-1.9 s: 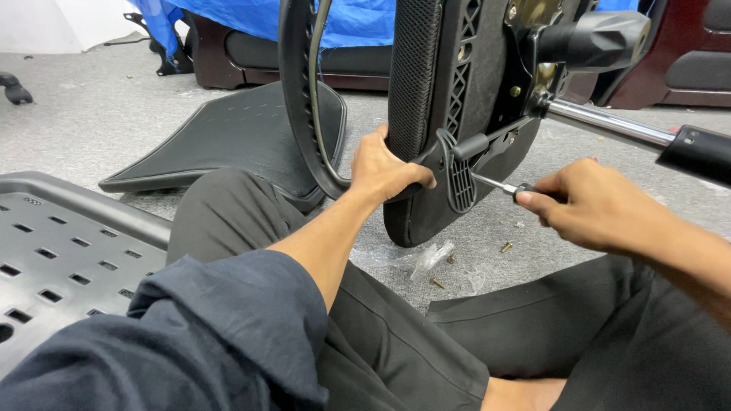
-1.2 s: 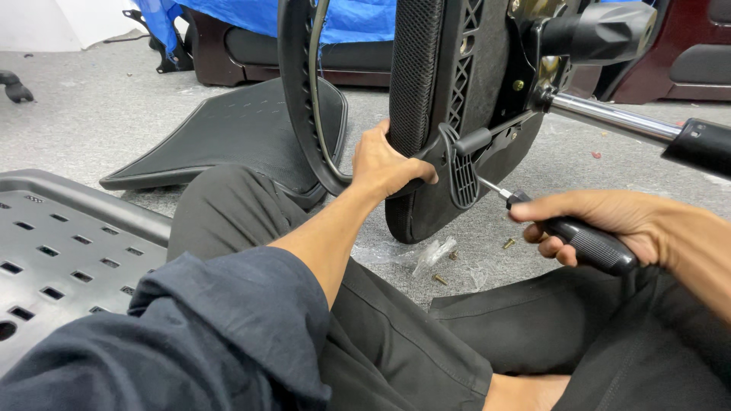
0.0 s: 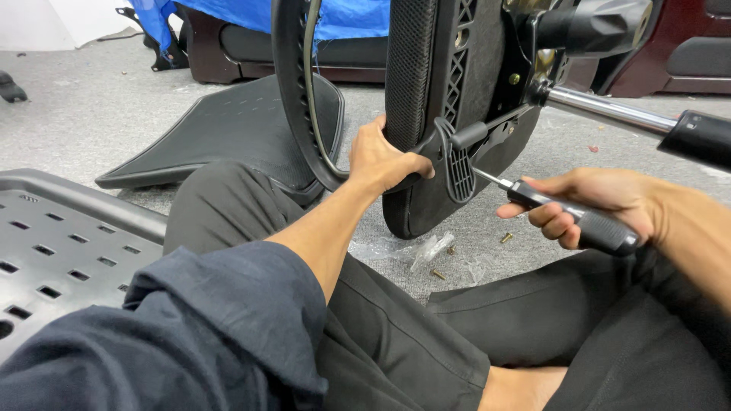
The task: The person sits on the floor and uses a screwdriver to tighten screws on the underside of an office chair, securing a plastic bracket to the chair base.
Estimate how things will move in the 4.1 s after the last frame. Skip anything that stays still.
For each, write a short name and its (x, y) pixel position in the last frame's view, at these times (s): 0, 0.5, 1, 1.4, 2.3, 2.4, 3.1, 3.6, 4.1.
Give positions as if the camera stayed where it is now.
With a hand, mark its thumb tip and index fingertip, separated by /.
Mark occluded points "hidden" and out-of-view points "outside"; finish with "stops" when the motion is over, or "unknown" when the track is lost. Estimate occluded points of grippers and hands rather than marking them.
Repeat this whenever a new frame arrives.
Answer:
black-handled screwdriver: (551, 208) (542, 184) (557, 201) (551, 208) (550, 206) (551, 207) (551, 214) (546, 207) (554, 206)
left hand: (429, 172)/(406, 132) (430, 170)/(409, 131) (427, 172)/(405, 132) (430, 171)/(406, 132) (428, 172)/(404, 130) (431, 174)/(407, 128) (470, 158)/(478, 156) (466, 161)/(473, 158) (462, 156)/(473, 155)
right hand: (527, 180)/(499, 214) (516, 194)/(537, 178) (523, 170)/(497, 201) (512, 215)/(522, 196) (527, 175)/(503, 208) (530, 178)/(501, 212) (526, 179)/(507, 209) (535, 224)/(549, 206) (558, 181)/(533, 210)

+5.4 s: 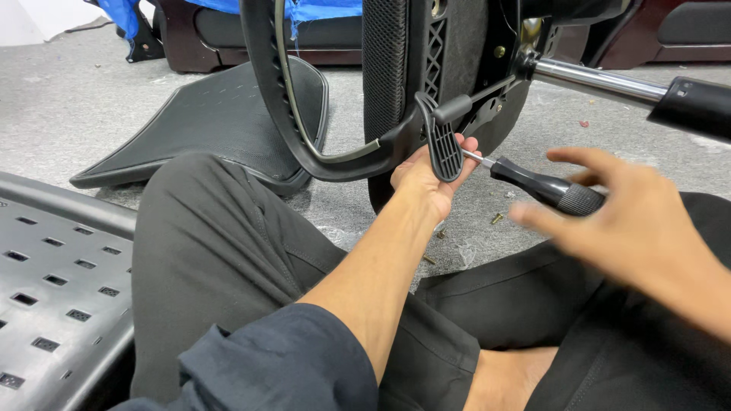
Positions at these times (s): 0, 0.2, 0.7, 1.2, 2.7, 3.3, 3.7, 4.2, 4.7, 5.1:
black-handled screwdriver: (535, 184) (538, 190) (539, 172) (535, 181) (446, 293) (453, 297) (449, 293) (450, 290) (458, 291) (459, 294)
brass screw: hidden hidden hidden hidden hidden hidden hidden (453, 224) (495, 109) (511, 86)
left hand: (446, 138)/(453, 140) (445, 138)/(455, 141) (449, 136)/(457, 130) (447, 134)/(457, 136) (395, 224)/(397, 225) (391, 222)/(396, 222) (389, 222)/(394, 222) (396, 221)/(399, 221) (413, 219)/(419, 221) (415, 221)/(423, 224)
right hand: (525, 210)/(559, 157) (523, 207)/(534, 185) (556, 150)/(516, 180) (538, 174)/(551, 163) (500, 233)/(499, 230) (451, 271)/(461, 274) (448, 245)/(457, 248) (454, 227)/(459, 229) (509, 99)/(505, 108) (529, 77)/(525, 81)

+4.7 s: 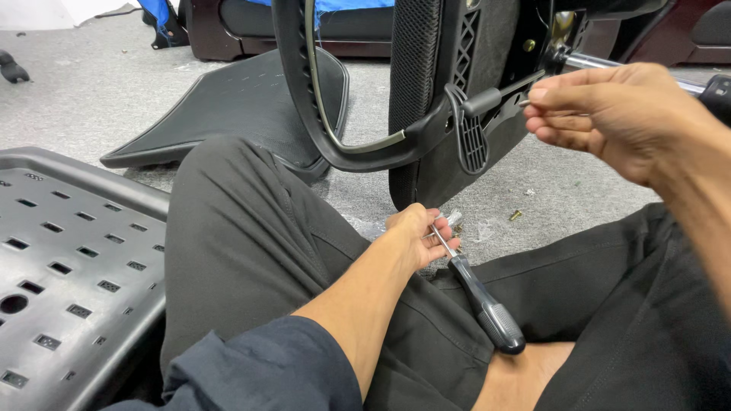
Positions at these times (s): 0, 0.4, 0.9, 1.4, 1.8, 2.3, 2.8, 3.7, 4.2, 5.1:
black-handled screwdriver: (474, 288) (475, 291) (483, 287) (540, 324) (502, 292) (486, 218) (536, 154) (610, 71) (634, 63) (653, 58)
brass screw: (525, 103) (544, 80) outside outside outside (472, 3) (477, 7) (475, 0) outside outside
left hand: (431, 214)/(437, 216) (433, 216)/(441, 219) (438, 215)/(445, 216) (486, 228)/(494, 234) (497, 170)/(508, 171) (467, 103)/(474, 103) (506, 39)/(507, 46) (486, 7)/(497, 9) (502, 7)/(514, 7) (511, 3)/(517, 8)
right hand: (541, 93)/(536, 102) (564, 70)/(559, 75) outside outside (480, 2)/outside outside/(482, 17) (525, 147)/(519, 130) (590, 94)/(586, 53) (608, 48)/(592, 46) (675, 68)/(679, 48)

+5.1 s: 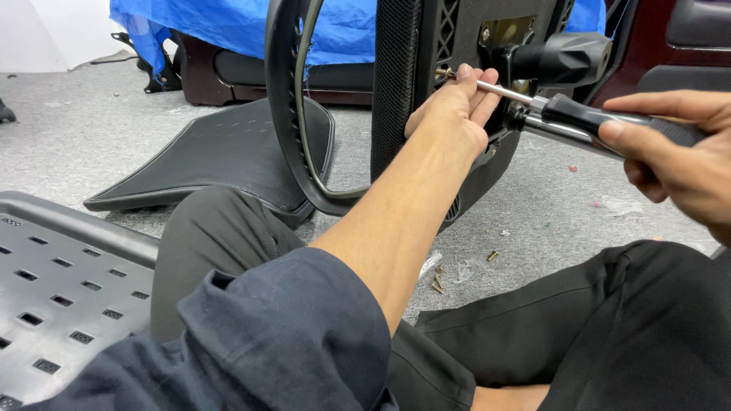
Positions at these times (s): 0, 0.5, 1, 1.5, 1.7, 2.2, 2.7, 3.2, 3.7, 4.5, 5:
black-handled screwdriver: (588, 119) (582, 111) (593, 114) (578, 119) (578, 126) (549, 150) (567, 125) (557, 141) (521, 130) (511, 132) (492, 139)
left hand: (471, 69)/(477, 73) (467, 73)/(478, 77) (473, 67)/(483, 71) (467, 69)/(476, 72) (470, 70)/(481, 75) (471, 72)/(478, 79) (466, 67)/(475, 72) (469, 67)/(472, 83) (427, 120)/(368, 60) (407, 108)/(366, 73) (463, 90)/(471, 97)
right hand: (606, 128)/(609, 111) (639, 96)/(610, 124) (601, 142)/(609, 108) (632, 102)/(580, 141) (621, 109)/(581, 141) (548, 183)/(565, 136) (589, 120)/(593, 137) (536, 163)/(550, 180) (507, 152)/(512, 170) (494, 159)/(506, 176) (485, 156)/(481, 169)

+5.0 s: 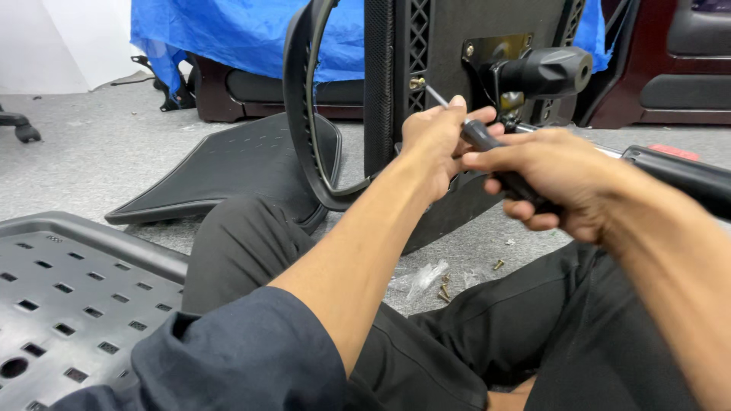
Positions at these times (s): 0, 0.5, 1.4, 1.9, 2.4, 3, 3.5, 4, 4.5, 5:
black-handled screwdriver: (484, 142) (480, 147) (468, 143) (497, 132) (540, 115) (537, 110) (537, 111) (541, 110) (538, 113) (533, 116)
left hand: (458, 98)/(467, 104) (451, 100)/(459, 97) (451, 94)/(462, 98) (463, 90)/(475, 100) (493, 84)/(505, 90) (492, 89)/(497, 87) (484, 86)/(494, 84) (486, 86)/(496, 87) (483, 84)/(485, 92) (486, 87)/(489, 93)
right hand: (476, 156)/(474, 169) (421, 228)/(413, 237) (476, 145)/(454, 176) (501, 157)/(515, 152) (546, 99)/(570, 96) (553, 99)/(599, 123) (544, 99)/(555, 102) (547, 94)/(560, 96) (562, 113)/(587, 93) (589, 91)/(585, 123)

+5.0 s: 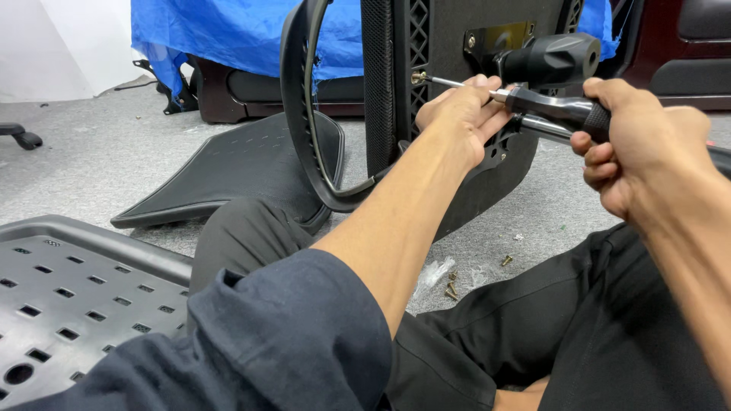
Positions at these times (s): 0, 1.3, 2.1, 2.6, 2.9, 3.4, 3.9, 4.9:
black-handled screwdriver: (537, 104) (529, 129) (534, 124) (539, 107) (534, 112) (530, 125) (533, 108) (532, 112)
left hand: (488, 77)/(491, 82) (482, 89)/(476, 90) (491, 93)/(491, 90) (499, 80)/(492, 85) (486, 89)/(492, 89) (495, 92)/(487, 88) (482, 84)/(485, 87) (486, 86)/(480, 88)
right hand: (596, 76)/(592, 109) (546, 97)/(535, 124) (576, 101)/(548, 129) (544, 128)/(554, 91) (552, 97)/(544, 128) (549, 124)/(551, 129) (563, 103)/(567, 121) (548, 133)/(558, 109)

